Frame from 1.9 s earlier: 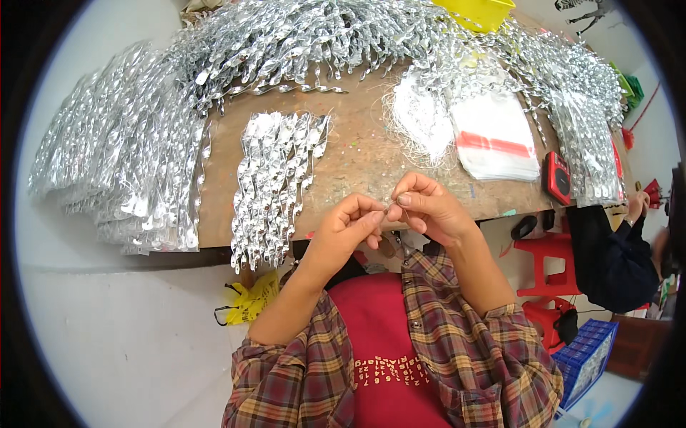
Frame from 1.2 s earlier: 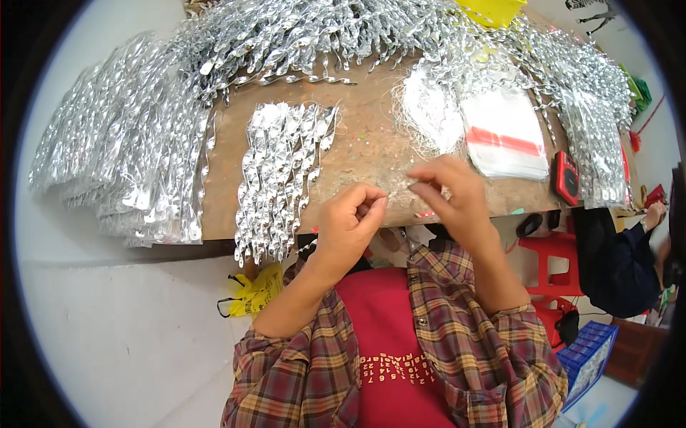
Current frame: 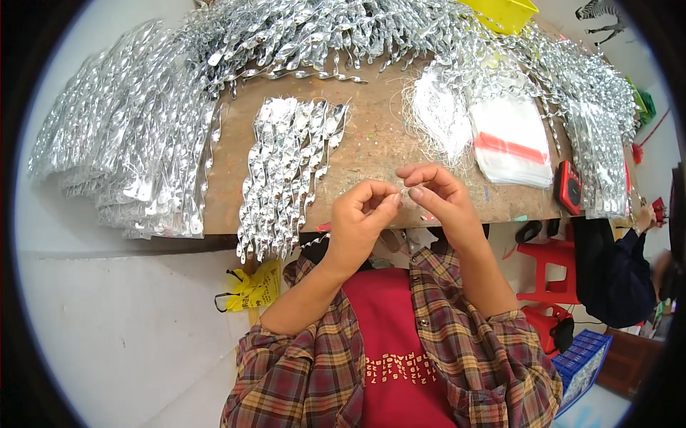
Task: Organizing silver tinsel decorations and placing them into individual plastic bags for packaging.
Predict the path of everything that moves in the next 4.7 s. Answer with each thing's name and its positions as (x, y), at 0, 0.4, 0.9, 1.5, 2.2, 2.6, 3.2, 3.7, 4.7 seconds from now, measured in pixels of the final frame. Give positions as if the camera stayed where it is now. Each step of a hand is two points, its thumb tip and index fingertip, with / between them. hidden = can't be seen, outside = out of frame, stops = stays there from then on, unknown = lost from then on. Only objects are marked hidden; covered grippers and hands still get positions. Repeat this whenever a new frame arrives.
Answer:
bundle of silver spiral tinsel strips: (285, 177) (285, 177) (285, 177) (285, 177) (285, 177) (285, 177) (285, 177) (278, 179) (328, 180)
single silver spiral strip with white string: (317, 240) (318, 241) (315, 243) (315, 243) (315, 245) (316, 246) (300, 199) hidden hidden
left hand: (393, 198)/(395, 194) (392, 197)/(396, 197) (393, 198)/(396, 197) (395, 203)/(397, 196) (394, 202)/(397, 196) (403, 222)/(415, 207) (304, 154)/(302, 136) (248, 169)/(239, 152) unknown
right hand: (412, 196)/(411, 191) (409, 198)/(411, 192) (411, 200)/(408, 194) (430, 187)/(430, 186) (411, 191)/(411, 184) (437, 158)/(435, 158) (390, 163)/(385, 156) (336, 177)/(337, 146) (353, 87)/(354, 82)

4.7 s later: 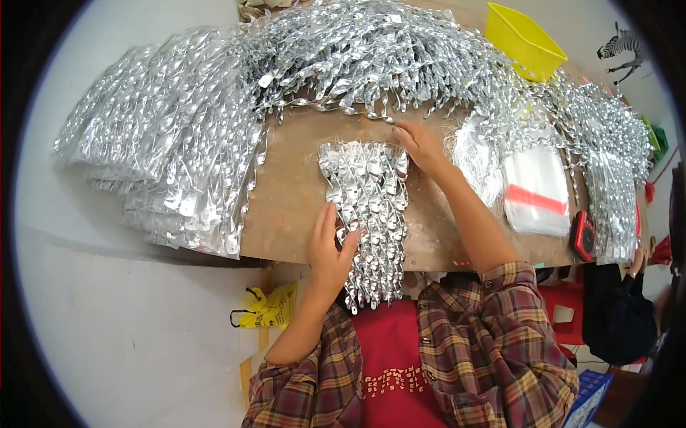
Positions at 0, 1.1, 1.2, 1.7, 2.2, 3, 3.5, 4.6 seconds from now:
bundle of silver spiral tinsel strips: (370, 219) (377, 225) (376, 225) (378, 227) (381, 225) (379, 234) stops
clear plastic bag: hidden hidden hidden hidden hidden (532, 192) (571, 176) (591, 356)
right hand: (399, 132)/(398, 126) (390, 198)/(404, 164) (393, 196)/(404, 163) (405, 185)/(412, 159) (444, 209)/(447, 183) (531, 177)/(534, 175) (592, 151)/(595, 151) (614, 354)/(630, 347)

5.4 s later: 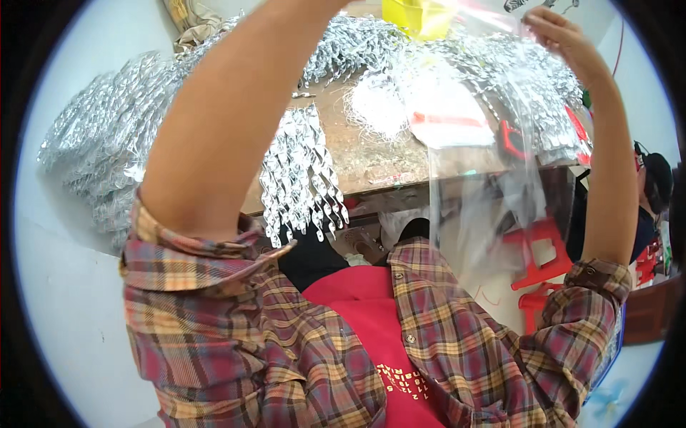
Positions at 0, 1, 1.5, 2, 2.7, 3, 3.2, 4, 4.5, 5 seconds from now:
clear plastic bag: (493, 150) (413, 267) (443, 261) (494, 262) (403, 331) (353, 317) (347, 308) (316, 297) (325, 263) (311, 217)
left hand: outside (359, 269)/(357, 267) (389, 224)/(389, 228) (413, 189)/(414, 196) (338, 272)/(339, 271) (297, 273)/(295, 268) (290, 267)/(290, 264) (262, 237)/(263, 236) (266, 199)/(268, 199) (254, 162)/(255, 162)
right hand: (528, 16)/(525, 22) (400, 212)/(401, 213) (473, 256)/(464, 235) (545, 219)/(523, 193) (386, 245)/(390, 248) (377, 250)/(374, 246) (367, 241)/(362, 236) (345, 223)/(340, 223) (345, 180)/(342, 180) (319, 140)/(317, 141)

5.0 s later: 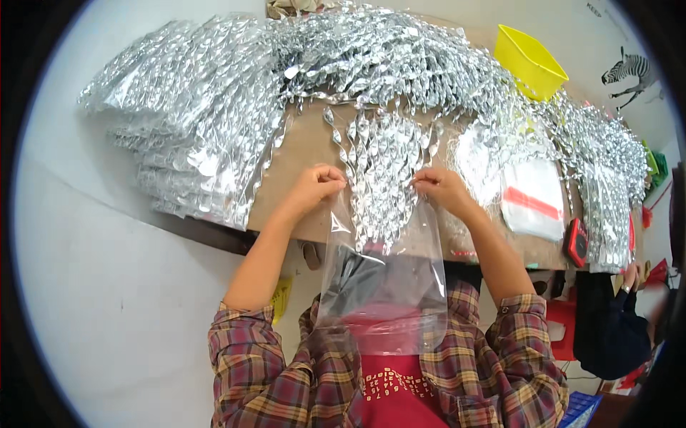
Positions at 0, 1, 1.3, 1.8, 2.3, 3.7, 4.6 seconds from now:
bundle of silver spiral tinsel strips: (383, 177) (383, 177) (383, 193) (381, 218) (378, 225) (375, 231) (405, 148)
clear plastic bag: (383, 262) (381, 221) (383, 210) (381, 221) (378, 228) (373, 237) (405, 128)
left hand: (343, 184)/(343, 183) (348, 150)/(342, 141) (366, 126)/(363, 120) (373, 130)/(375, 134) (377, 143)/(374, 148) (328, 210)/(325, 215) (285, 35)/(296, 43)
right hand: (416, 187)/(413, 185) (429, 150)/(428, 146) (419, 125)/(419, 121) (414, 127)/(409, 130) (398, 129)/(398, 128) (427, 209)/(430, 210) (558, 77)/(547, 72)

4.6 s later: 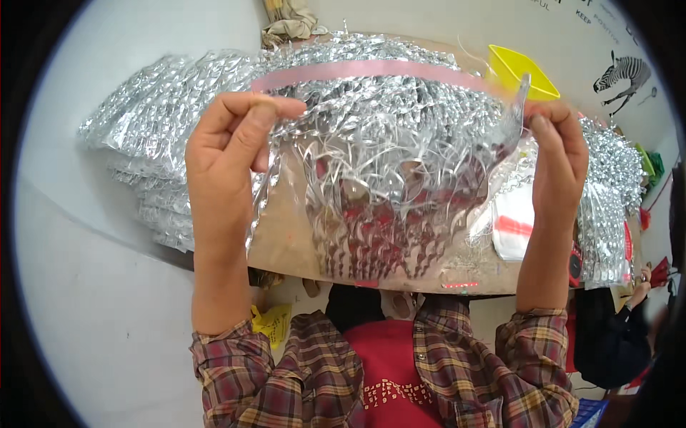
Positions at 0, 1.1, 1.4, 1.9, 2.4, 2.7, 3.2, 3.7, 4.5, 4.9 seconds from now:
bundle of silver spiral tinsel strips: (386, 203) (386, 105) (375, 143) (372, 150) (363, 207) (395, 204) (381, 214) stops
clear plastic bag: (386, 182) (384, 89) (377, 122) (375, 129) (383, 219) (395, 215) (388, 225) (386, 222) (381, 227) (381, 227)
red adhesive backing strip: (375, 67) (393, 14) (381, 42) (379, 46) (469, 257) (423, 281) (404, 289) (402, 281) (493, 384) (493, 351)
left hand: (265, 105)/(277, 111) (268, 47)/(278, 50) (279, 65)/(289, 73) (281, 62)/(293, 70) (474, 222)/(472, 219) (408, 226)/(417, 209) (351, 271)/(344, 267) (360, 286)/(362, 297) (337, 289)/(341, 294) (368, 273)/(379, 246)
right hand: (540, 118)/(529, 113) (513, 67)/(504, 69) (486, 85)/(480, 77) (451, 143)/(436, 120) (416, 298)/(404, 283) (369, 294)/(365, 265) (414, 307)/(409, 300) (370, 301)/(372, 295) (521, 380)/(520, 381) (493, 348)/(495, 342)

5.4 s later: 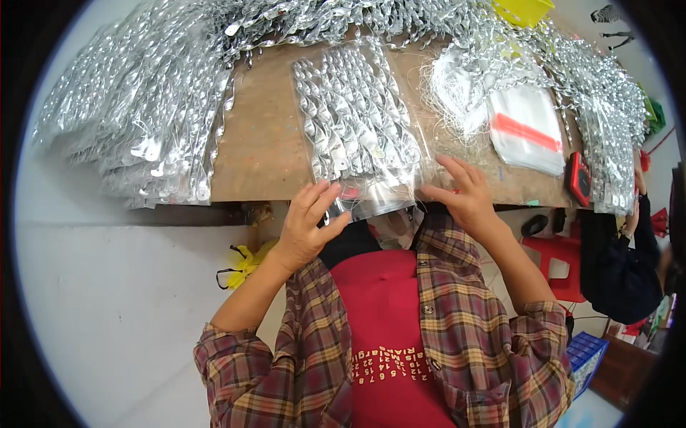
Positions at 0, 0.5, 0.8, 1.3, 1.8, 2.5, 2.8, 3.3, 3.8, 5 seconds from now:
bundle of silver spiral tinsel strips: (356, 116) (346, 15) (357, 56) (338, 8) (354, 124) (354, 141) (354, 141) (361, 144) (360, 137) (352, 122)
clear plastic bag: (359, 128) (346, 11) (355, 43) outside (356, 136) (360, 164) (359, 161) (363, 146) (360, 139) (352, 124)
left hand: (331, 218)/(344, 213) outside unknown
right hand: (448, 191)/(433, 183) (482, 23)/(473, 15) outside outside (456, 181)/(453, 179) (443, 221)/(441, 213) (441, 223)/(442, 214) (439, 194)/(435, 197) (425, 176)/(423, 152) (388, 212)/(402, 165)

